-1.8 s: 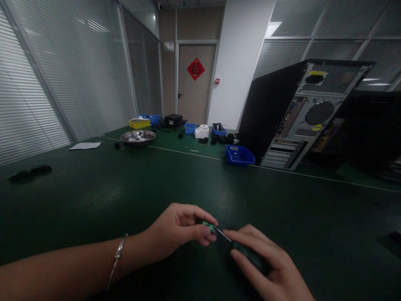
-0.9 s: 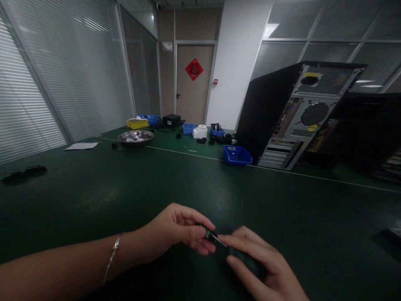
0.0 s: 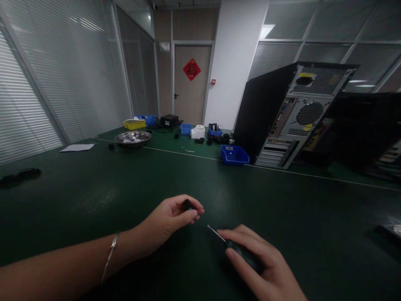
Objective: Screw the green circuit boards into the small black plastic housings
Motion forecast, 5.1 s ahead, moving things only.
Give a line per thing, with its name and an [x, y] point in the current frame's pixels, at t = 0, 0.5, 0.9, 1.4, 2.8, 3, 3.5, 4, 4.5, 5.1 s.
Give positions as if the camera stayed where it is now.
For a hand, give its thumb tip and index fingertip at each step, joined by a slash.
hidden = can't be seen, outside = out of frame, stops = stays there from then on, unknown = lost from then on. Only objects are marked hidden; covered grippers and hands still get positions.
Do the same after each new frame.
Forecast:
small black plastic housing: [189, 207] [192, 208] [192, 212] [203, 230] [201, 227] [200, 228] [201, 223] [200, 219] [198, 208] [203, 224]
small green circuit board: hidden hidden hidden hidden [202, 227] [201, 228] [201, 223] [197, 218] [197, 210] [202, 225]
left hand: [199, 212]/[201, 206] [197, 206]/[203, 200] [196, 205]/[203, 205] [203, 228]/[216, 224] [204, 231]/[211, 224] [205, 232]/[212, 227] [205, 231]/[210, 211] [204, 225]/[201, 215] [200, 222]/[205, 209] [203, 231]/[214, 221]

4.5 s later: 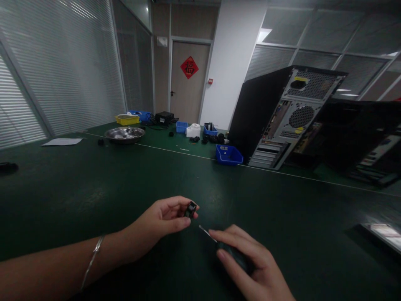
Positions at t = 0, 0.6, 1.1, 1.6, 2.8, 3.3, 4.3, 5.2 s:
small black plastic housing: [191, 209] [195, 225] [195, 228] [197, 232] [130, 155] [132, 157] hidden [134, 159]
small green circuit board: [190, 211] [195, 226] [196, 228] [198, 234] [130, 155] hidden hidden hidden
left hand: [192, 223]/[198, 210] [195, 232]/[207, 222] [197, 230]/[208, 226] [198, 234]/[203, 227] [126, 151]/[128, 151] [132, 159]/[134, 154] [137, 159]/[137, 154] [137, 156]/[137, 155]

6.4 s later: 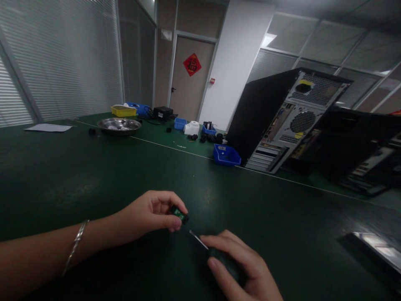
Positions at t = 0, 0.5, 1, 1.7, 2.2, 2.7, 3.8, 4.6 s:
green-handled screwdriver: [217, 255] [219, 257] [218, 257] [221, 258] [218, 258] [216, 264] [220, 258] [219, 258]
small black plastic housing: [179, 214] [182, 216] [182, 216] [186, 225] [187, 229] [187, 239] [179, 222] [183, 230]
small green circuit board: [179, 214] [181, 216] [181, 216] [186, 226] [185, 231] [182, 238] hidden [185, 229]
left hand: [182, 225]/[185, 214] [185, 226]/[186, 216] [186, 227]/[187, 216] [191, 242]/[194, 222] [187, 250]/[189, 226] [187, 249]/[189, 234] [186, 241]/[182, 217] [190, 243]/[199, 229]

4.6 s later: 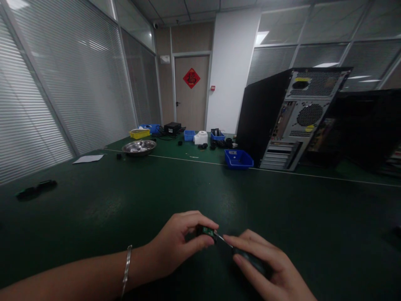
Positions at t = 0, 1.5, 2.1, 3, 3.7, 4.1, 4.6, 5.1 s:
green-handled screwdriver: [242, 254] [243, 255] [245, 254] [243, 257] [242, 253] [243, 252] [247, 247] [248, 248]
small black plastic housing: [207, 232] [211, 232] [208, 228] [211, 223] [211, 228] [213, 230] [207, 245] [213, 255]
small green circuit board: [208, 231] [210, 231] [206, 224] [210, 225] [211, 228] [212, 229] [210, 248] [221, 269]
left hand: [214, 242]/[220, 231] [216, 241]/[220, 232] [213, 233]/[217, 221] [214, 232]/[219, 211] [215, 235]/[222, 222] [214, 234]/[219, 227] [210, 266]/[212, 251] [212, 277]/[222, 258]
right hand: [235, 256]/[219, 238] [237, 259]/[220, 239] [237, 253]/[223, 236] [236, 259]/[220, 241] [237, 253]/[220, 237] [237, 253]/[222, 234] [238, 245]/[226, 229] [239, 247]/[228, 233]

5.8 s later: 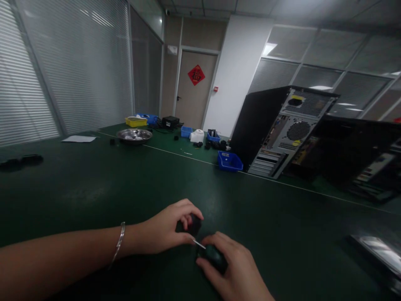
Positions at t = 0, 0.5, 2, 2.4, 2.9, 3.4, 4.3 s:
green-handled screwdriver: [212, 253] hidden [225, 254] [227, 248] [230, 245] stops
small black plastic housing: [194, 224] [199, 243] [203, 240] [195, 213] [151, 160] [149, 160] [206, 231]
small green circuit board: hidden hidden [206, 242] [193, 212] [151, 159] [149, 159] hidden
left hand: [197, 248]/[204, 224] [201, 273]/[205, 236] [207, 253]/[205, 235] [198, 219]/[198, 208] [154, 162]/[154, 158] [152, 161]/[152, 157] [211, 235]/[214, 234]

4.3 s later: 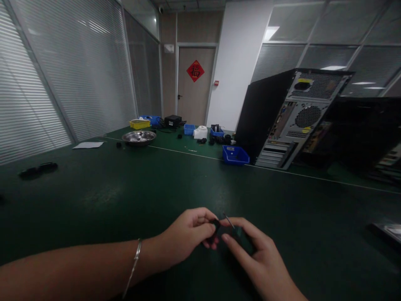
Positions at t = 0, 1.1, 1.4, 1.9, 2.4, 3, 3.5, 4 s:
green-handled screwdriver: [241, 236] [234, 242] [233, 241] [229, 241] [233, 235] [232, 239] [232, 240] [231, 242]
small black plastic housing: [214, 226] [215, 237] [215, 237] [214, 238] [197, 219] [200, 222] stops
left hand: [220, 229]/[222, 228] [217, 238]/[220, 237] [214, 235]/[219, 234] [214, 237]/[216, 233] [206, 230]/[208, 216] [208, 232]/[211, 221] stops
right hand: [224, 235]/[219, 227] [222, 244]/[219, 234] [222, 245]/[220, 236] [220, 245]/[217, 238] [228, 242]/[219, 229] [228, 246]/[218, 234] [228, 245]/[219, 235] [226, 248]/[216, 238]

